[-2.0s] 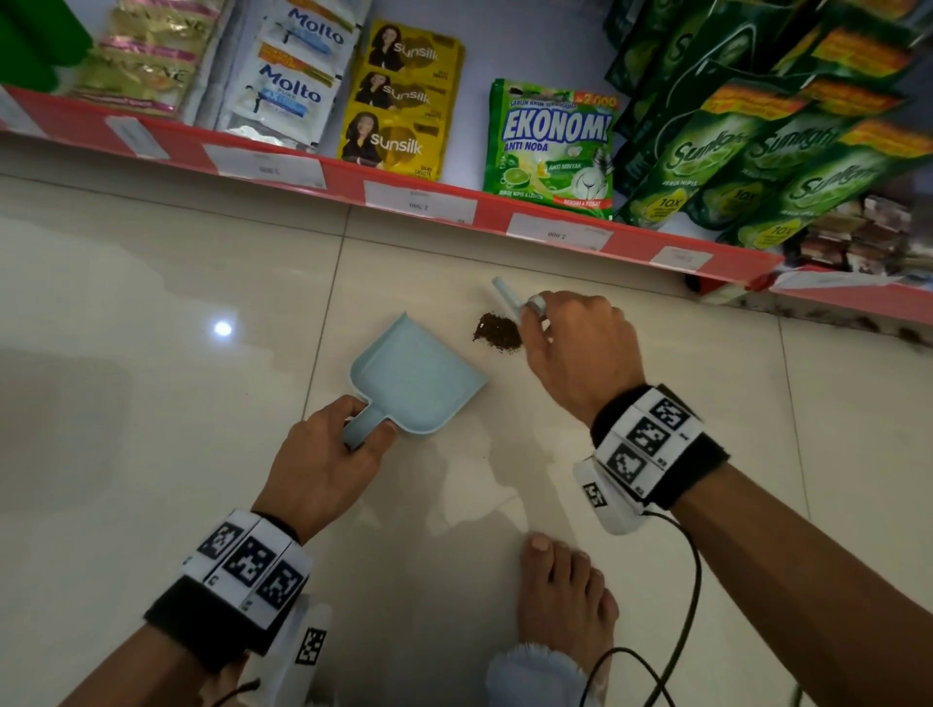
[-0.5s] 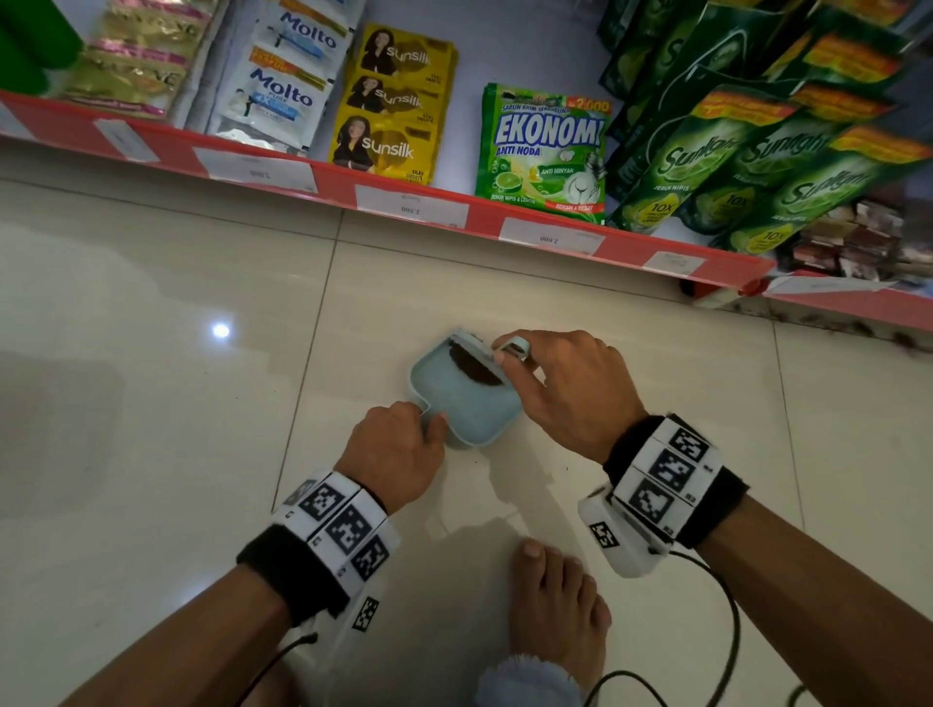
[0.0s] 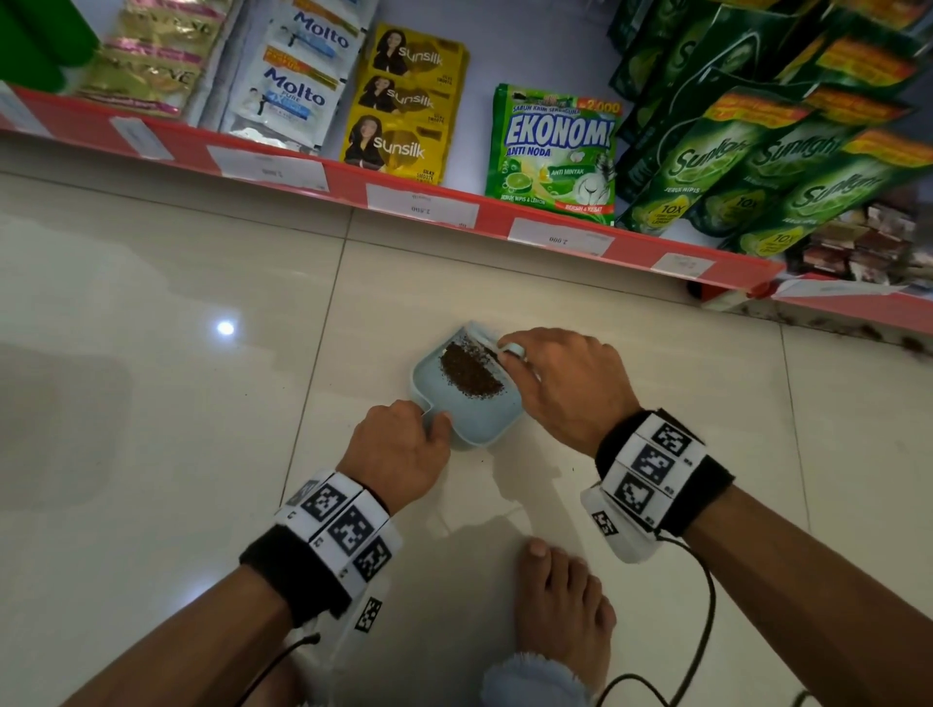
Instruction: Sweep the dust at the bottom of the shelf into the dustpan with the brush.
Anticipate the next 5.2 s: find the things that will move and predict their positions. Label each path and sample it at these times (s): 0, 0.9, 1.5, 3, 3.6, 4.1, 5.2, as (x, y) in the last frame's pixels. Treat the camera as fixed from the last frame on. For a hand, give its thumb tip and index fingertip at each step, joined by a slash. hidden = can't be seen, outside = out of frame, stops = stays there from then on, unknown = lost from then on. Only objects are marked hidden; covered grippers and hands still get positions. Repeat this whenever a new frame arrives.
light blue dustpan: (465, 389) (461, 389) (413, 425) (431, 404) (427, 406) (424, 402) (466, 412)
small light blue hand brush: (488, 343) (499, 330) (454, 336) (536, 311) (510, 303) (507, 310) (526, 358)
pile of brown dust: (469, 370) (463, 366) (413, 399) (436, 379) (428, 379) (427, 376) (467, 387)
left hand: (443, 409)/(414, 436) (433, 409)/(415, 441) (368, 448)/(361, 487) (386, 429)/(358, 456) (380, 432)/(352, 460) (377, 429)/(347, 456) (436, 429)/(400, 469)
right hand: (506, 350)/(510, 361) (522, 322)/(516, 332) (495, 343)/(467, 335) (551, 325)/(540, 313) (529, 314)/(511, 308) (538, 317)/(526, 304) (544, 369)/(531, 360)

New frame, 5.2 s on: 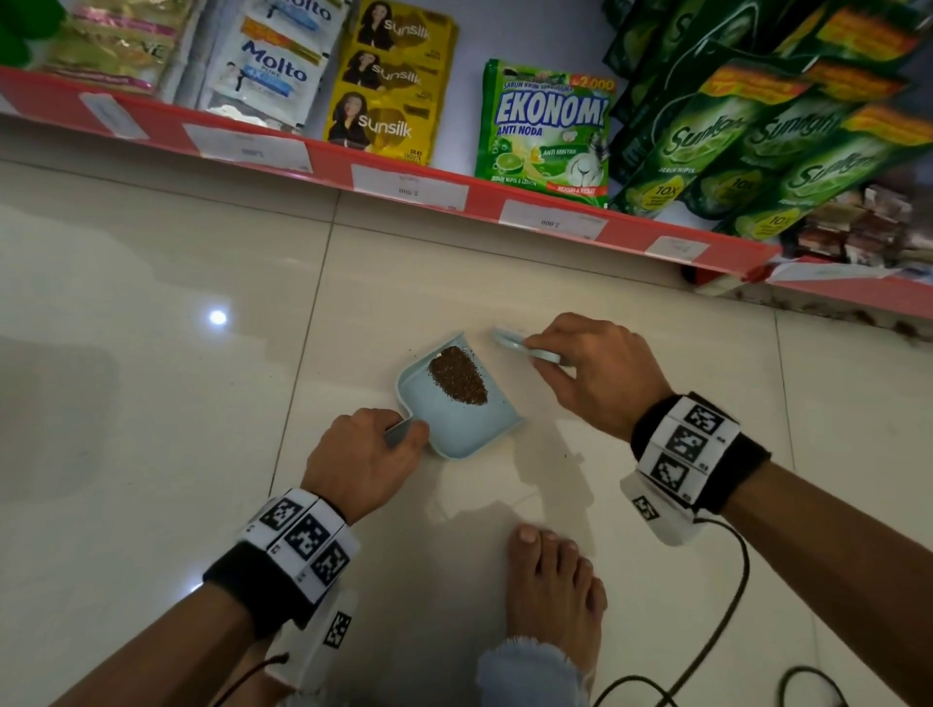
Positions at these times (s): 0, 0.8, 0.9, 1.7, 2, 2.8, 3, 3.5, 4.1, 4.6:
small light blue hand brush: (518, 344) (523, 333) (523, 327) (505, 344) (486, 366) (539, 290) (496, 312) (503, 340) (488, 354) (495, 328)
pile of brown dust: (458, 375) (470, 366) (469, 366) (463, 372) (462, 375) (447, 383) stops
left hand: (427, 416)/(390, 457) (452, 404)/(439, 434) (452, 403)/(438, 433) (446, 408)/(434, 440) (443, 408)/(432, 443) (434, 416)/(425, 448) (431, 417)/(421, 449) (427, 417)/(420, 450) (427, 419)/(417, 455) (426, 422)/(413, 459)
right hand: (535, 356)/(522, 346) (540, 331)/(530, 326) (543, 332)/(537, 334) (528, 349)/(515, 345) (509, 371)/(496, 369) (558, 295)/(546, 287) (526, 337)/(505, 324) (524, 346)/(504, 335) (512, 352)/(507, 358) (515, 337)/(506, 342)

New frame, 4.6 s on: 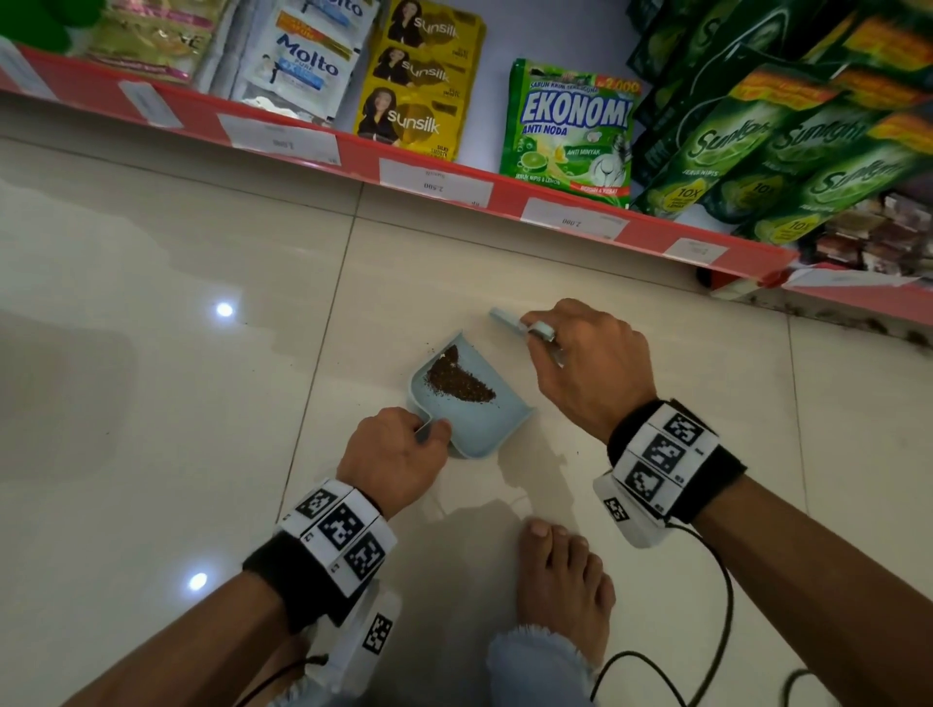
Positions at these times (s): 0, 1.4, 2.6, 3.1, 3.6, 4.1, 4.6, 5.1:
light blue dustpan: (468, 398) (408, 420) (461, 393) (475, 388) (478, 384) (473, 386) (470, 389) (467, 393)
small light blue hand brush: (515, 324) (498, 332) (526, 325) (549, 312) (541, 320) (524, 335) (508, 360) (505, 364)
pile of brown dust: (458, 379) (396, 399) (451, 374) (465, 370) (468, 366) (464, 368) (460, 371) (455, 374)
left hand: (443, 414)/(429, 450) (372, 454)/(357, 482) (433, 416)/(416, 442) (454, 401)/(440, 438) (454, 395)/(441, 428) (450, 400)/(434, 423) (444, 402)/(428, 425) (438, 404)/(423, 428)
right hand: (534, 332)/(525, 338) (524, 317)/(513, 309) (568, 349)/(540, 335) (569, 324)/(555, 318) (563, 322)/(565, 338) (537, 344)/(542, 361) (525, 357)/(526, 369) (523, 348)/(518, 358)

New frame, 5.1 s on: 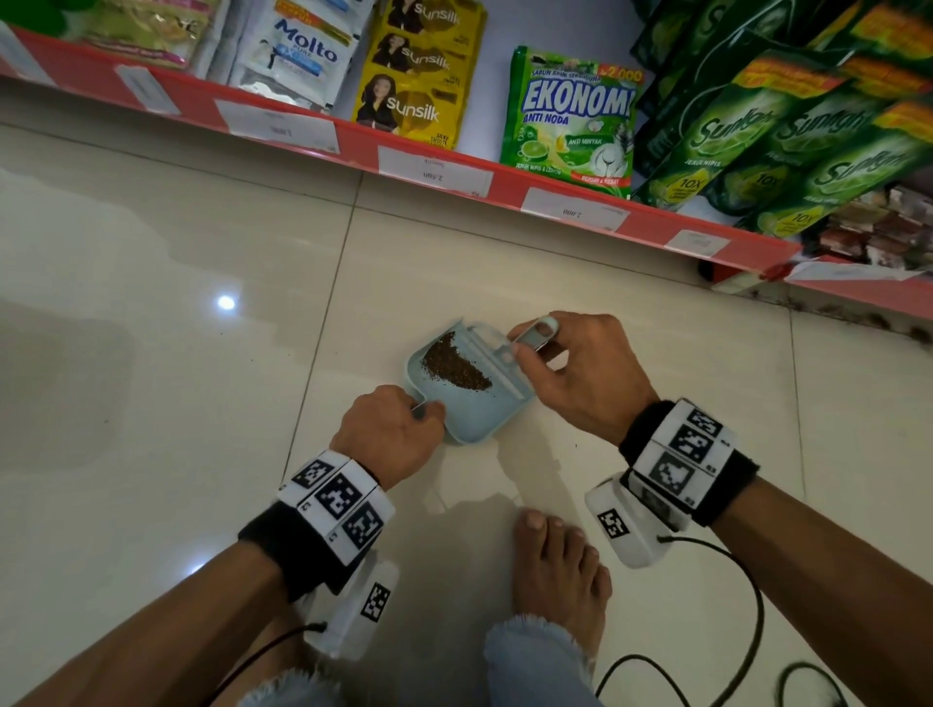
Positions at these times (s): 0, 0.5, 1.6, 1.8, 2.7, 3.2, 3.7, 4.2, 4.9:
light blue dustpan: (465, 385) (461, 387) (587, 377) (663, 368) (792, 355) (798, 354) (773, 359) (780, 373) (776, 362)
small light blue hand brush: (503, 356) (501, 352) (671, 370) (756, 364) outside (927, 329) (837, 299) (796, 300) (814, 304)
pile of brown dust: (453, 366) (450, 368) (583, 354) (660, 346) (796, 336) (800, 338) (770, 342) stops
left hand: (436, 396)/(421, 419) (430, 398)/(417, 422) (558, 378)/(522, 404) (629, 367)/(592, 395) (767, 356)/(743, 388) (772, 360)/(757, 386) (748, 371)/(741, 400) (755, 386)/(749, 415) (757, 381)/(754, 411)
right hand: (521, 339)/(517, 349) (519, 333)/(513, 339) (724, 339)/(708, 336) (839, 364)/(832, 357) outside outside (876, 321)/(870, 299) (838, 325)/(812, 298) (862, 323)/(837, 308)

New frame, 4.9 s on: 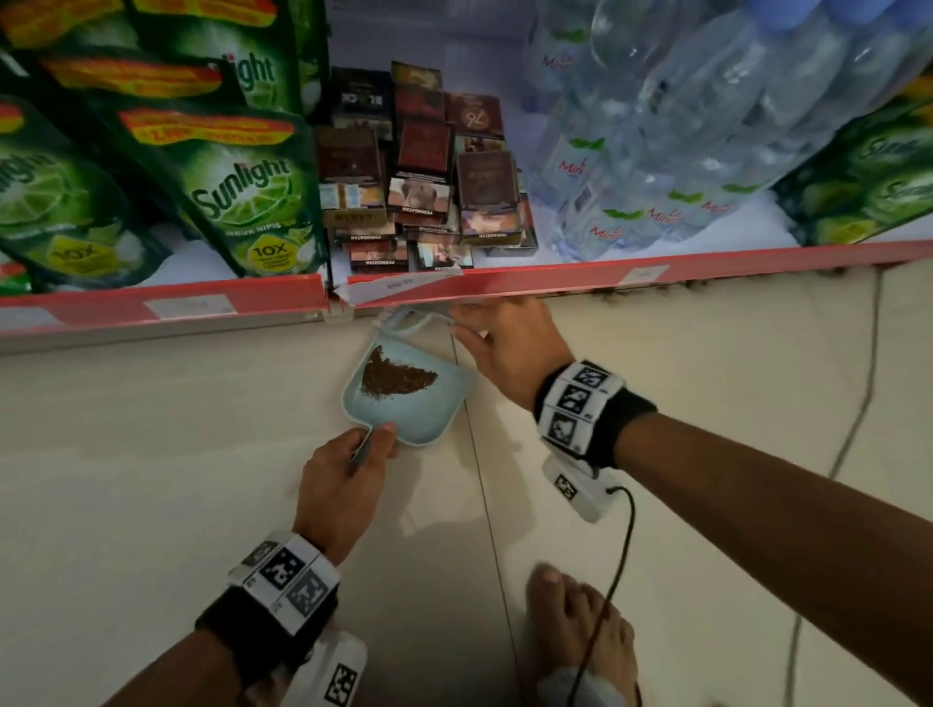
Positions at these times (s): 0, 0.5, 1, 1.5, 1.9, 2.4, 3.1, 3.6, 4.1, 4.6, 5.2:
light blue dustpan: (405, 391) (407, 408) (396, 426) (414, 418) (415, 434) (431, 418) (455, 397) (477, 391) (483, 396) (477, 402) (497, 395)
small light blue hand brush: (411, 318) (440, 319) (432, 321) (515, 329) (459, 340) (485, 322) (539, 305) (535, 308) (537, 318) (584, 315) (623, 303)
pile of brown dust: (394, 378) (393, 393) (377, 413) (399, 403) (400, 419) (418, 402) (443, 379) (465, 374) (473, 379) (466, 385) (487, 377)
left hand: (383, 423)/(392, 458) (386, 442)/(398, 477) (377, 469)/(391, 500) (394, 457)/(406, 490) (395, 476)/(408, 510) (408, 456)/(418, 489) (432, 432)/(440, 467) (454, 425)/(460, 459) (459, 430)/(468, 465) (453, 435)/(462, 470) (475, 425)/(476, 458)
right hand: (461, 327)/(444, 312) (492, 321)/(472, 310) (484, 327)/(463, 317) (567, 337)/(557, 340) (513, 338)/(494, 340) (536, 328)/(520, 321) (582, 325)/(561, 313) (576, 329)/(564, 328) (590, 326)/(572, 318) (639, 319)/(626, 310) (666, 315)/(653, 314)

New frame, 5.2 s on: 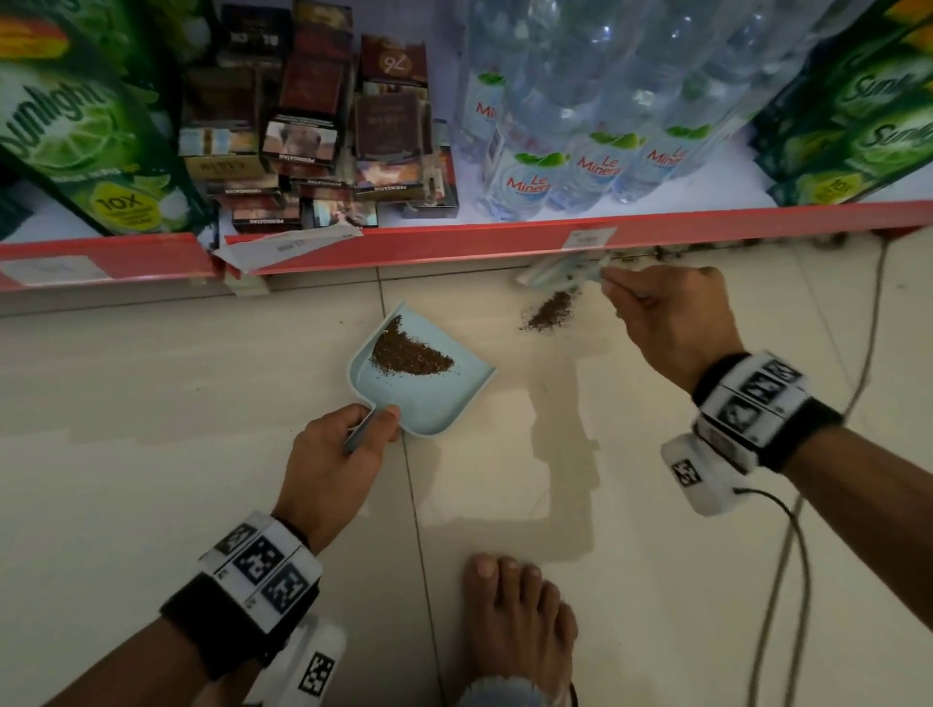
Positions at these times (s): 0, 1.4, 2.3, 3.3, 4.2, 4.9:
light blue dustpan: (418, 373) (413, 379) (439, 380) (462, 355) (445, 354) (552, 342)
small light blue hand brush: (564, 271) (451, 285) (587, 324) (509, 270) (560, 286) (657, 285)
pile of brown dust: (407, 353) (402, 361) (430, 359) (454, 334) (439, 333) (549, 319)
left hand: (390, 405)/(392, 442) (384, 410)/(387, 449) (404, 405)/(396, 442) (433, 383)/(431, 419) (413, 380)/(398, 421) (520, 364)/(500, 399)
right hand: (608, 283)/(599, 283) (502, 294)/(488, 292) (648, 332)/(634, 319) (541, 279)/(532, 274) (602, 298)/(595, 303) (716, 309)/(701, 302)

